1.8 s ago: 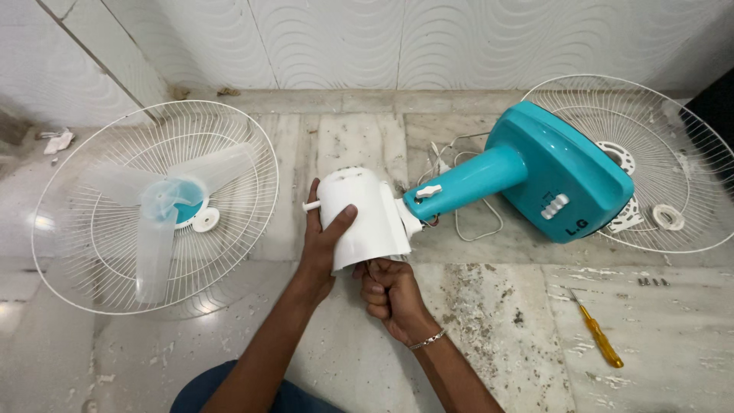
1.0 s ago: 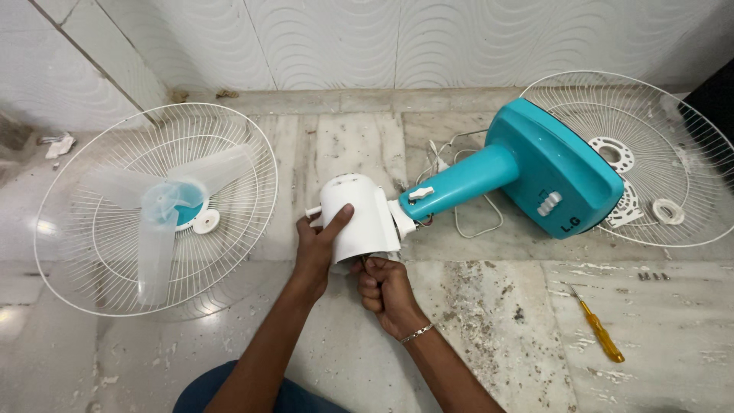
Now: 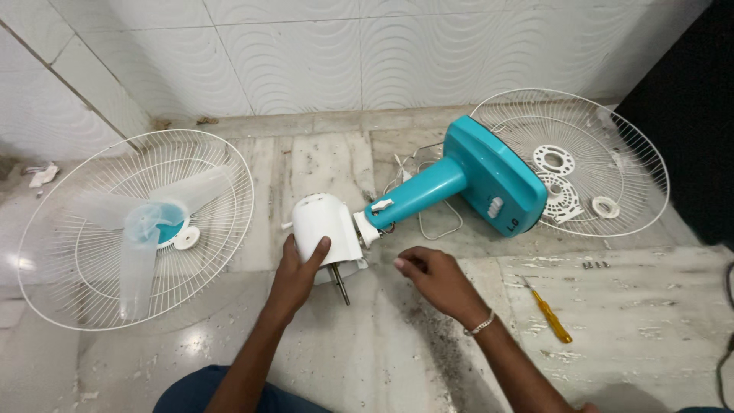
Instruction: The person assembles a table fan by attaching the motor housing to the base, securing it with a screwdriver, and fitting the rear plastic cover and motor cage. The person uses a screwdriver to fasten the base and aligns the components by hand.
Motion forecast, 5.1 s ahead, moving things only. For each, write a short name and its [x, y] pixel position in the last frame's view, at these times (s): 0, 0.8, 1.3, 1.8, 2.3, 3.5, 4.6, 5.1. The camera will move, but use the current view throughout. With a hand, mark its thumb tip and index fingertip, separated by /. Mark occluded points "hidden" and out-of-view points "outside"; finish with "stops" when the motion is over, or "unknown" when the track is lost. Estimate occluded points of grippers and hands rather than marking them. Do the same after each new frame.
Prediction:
left hand: [326, 240]/[302, 233] [332, 244]/[291, 238] [334, 240]/[289, 237] [334, 245]/[296, 233] [341, 266]/[295, 233] [332, 279]/[315, 217] [335, 274]/[337, 269] [309, 243]/[320, 240]
right hand: [398, 263]/[399, 262] [506, 227]/[533, 208] [504, 235]/[535, 229] [507, 234]/[537, 229] [507, 230]/[538, 233] [438, 251]/[444, 220] [502, 215]/[541, 189] [505, 219]/[546, 190]

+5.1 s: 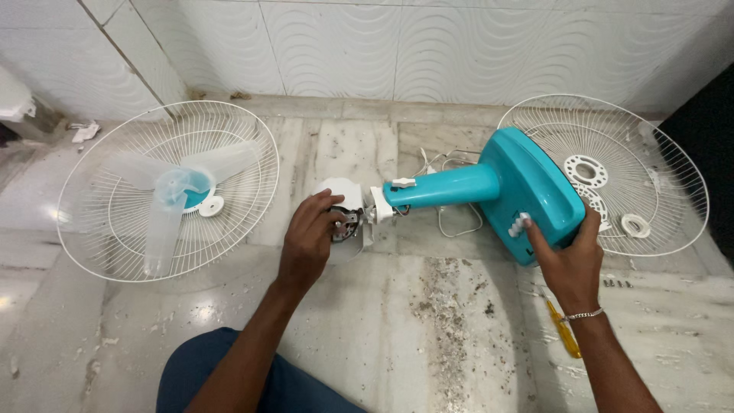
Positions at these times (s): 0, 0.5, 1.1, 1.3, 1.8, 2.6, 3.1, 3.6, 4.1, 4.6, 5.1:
teal table fan body with white motor housing: [466, 186] [468, 182] [463, 195] [465, 197] [463, 198] [462, 200] [459, 200] [465, 198] [460, 206] [466, 198] [468, 199]
left hand: [329, 221]/[340, 219] [337, 170]/[333, 175] [334, 184]/[330, 181] [337, 192]/[331, 187] [336, 188]/[329, 184] [343, 205]/[307, 168] [340, 195]/[331, 188] [337, 191]/[327, 185] [335, 185]/[324, 184] [337, 189]/[322, 191] [346, 205]/[322, 180]
right hand: [527, 223]/[573, 199] [523, 221]/[575, 198] [520, 157]/[551, 118] [500, 142]/[529, 104] [555, 170]/[590, 151] [525, 211]/[601, 175] [512, 216]/[596, 182] [525, 206]/[574, 187] [501, 227]/[578, 180] [515, 216]/[588, 173] [524, 209]/[599, 149]

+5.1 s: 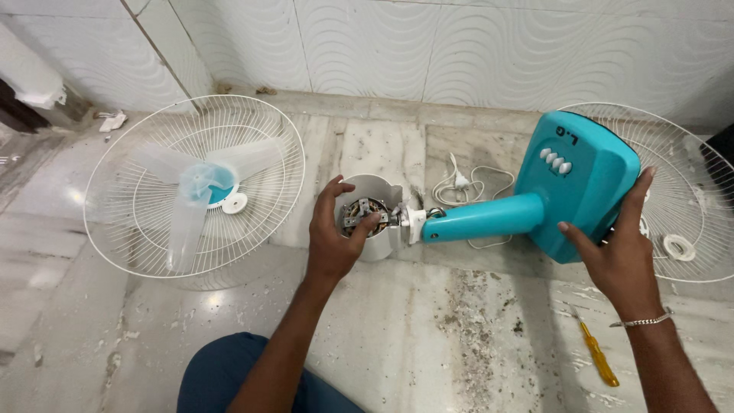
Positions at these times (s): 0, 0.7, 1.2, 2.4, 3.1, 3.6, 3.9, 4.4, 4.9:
teal table fan body with white motor housing: [507, 216] [512, 221] [513, 224] [521, 218] [516, 219] [516, 222] stops
left hand: [376, 214]/[352, 186] [374, 251]/[334, 178] [381, 256]/[336, 174] [380, 227]/[362, 196] [380, 263]/[347, 185] [382, 268]/[351, 188] [385, 266]/[352, 188] [387, 219]/[347, 188] [381, 209]/[350, 190]
right hand: [564, 229]/[656, 171] [577, 214]/[638, 167] [560, 233]/[629, 173] [456, 261]/[465, 209] [459, 254]/[445, 216] stops

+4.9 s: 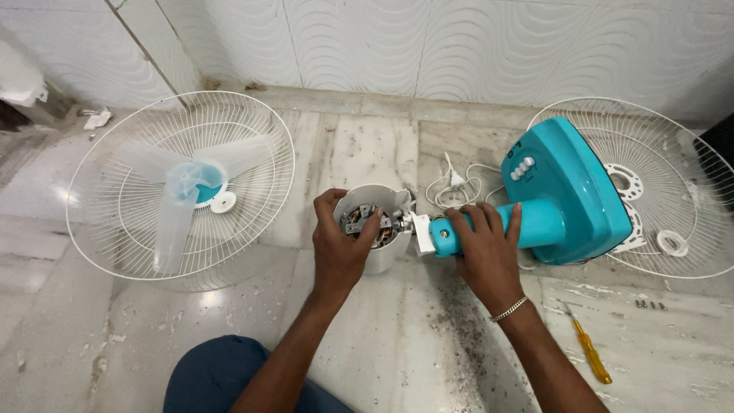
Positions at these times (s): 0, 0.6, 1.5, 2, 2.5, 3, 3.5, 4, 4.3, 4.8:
round white perforated motor cover: [634, 228] [634, 228] [634, 228] [634, 228] [634, 228] [634, 228] [634, 228] [632, 215] [655, 209] outside
left hand: [379, 212]/[345, 192] [372, 201]/[328, 188] [373, 202]/[333, 183] [374, 204]/[330, 183] stops
right hand: [461, 254]/[448, 211] [455, 250]/[441, 211] [447, 263]/[446, 209] [603, 238]/[628, 195] [649, 261]/[691, 237] [669, 272]/[714, 257] [633, 241]/[668, 221] [600, 245]/[631, 213] [622, 240]/[662, 216] [680, 241]/outside

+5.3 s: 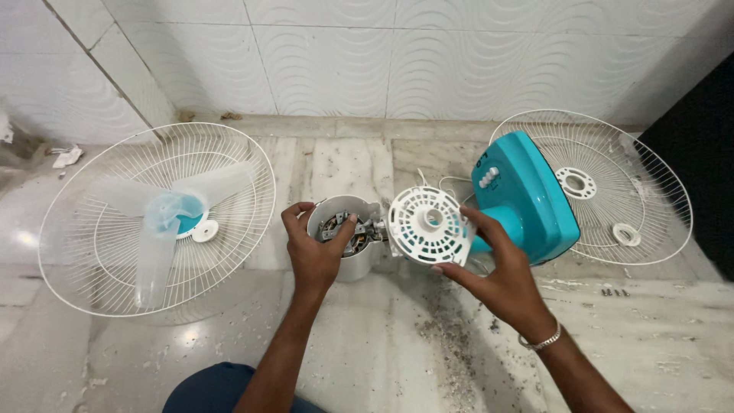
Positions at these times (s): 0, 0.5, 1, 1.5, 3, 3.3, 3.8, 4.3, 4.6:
teal table fan body with white motor housing: [495, 227] [482, 233] [479, 235] [482, 237] [486, 231] stops
round white perforated motor cover: [429, 225] [382, 220] [367, 224] [344, 234] stops
left hand: [352, 219]/[310, 205] [353, 226]/[308, 202] [308, 227]/[300, 196] [289, 226]/[302, 196] [320, 220]/[312, 208] [326, 222]/[324, 208] [326, 223]/[324, 213] stops
right hand: [441, 271]/[465, 210] [396, 255]/[419, 205] [385, 269]/[408, 204] [367, 277]/[381, 204] [369, 263]/[364, 196] [369, 263]/[359, 194] [375, 258]/[362, 201] [373, 257]/[354, 199] [374, 259]/[360, 197]

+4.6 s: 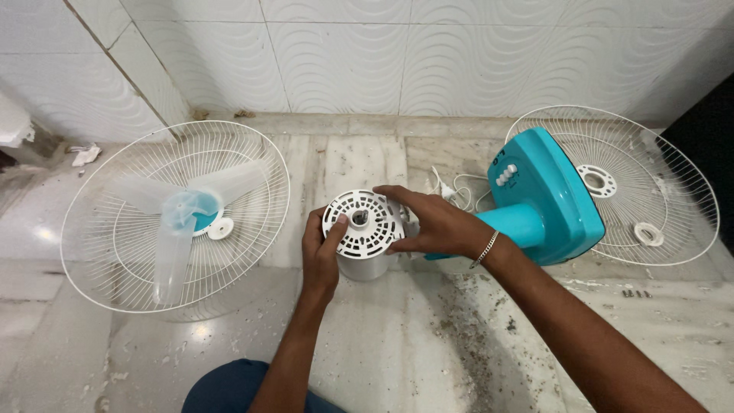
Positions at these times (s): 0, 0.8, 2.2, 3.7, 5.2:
left hand: [342, 218]/[342, 209] [343, 218]/[345, 204] [344, 213]/[344, 200] [346, 216]/[344, 210] [328, 211]/[344, 202]
right hand: [390, 254]/[376, 192] [387, 254]/[386, 188] [388, 225]/[391, 216] [391, 222]/[387, 206] [391, 205]/[390, 202]

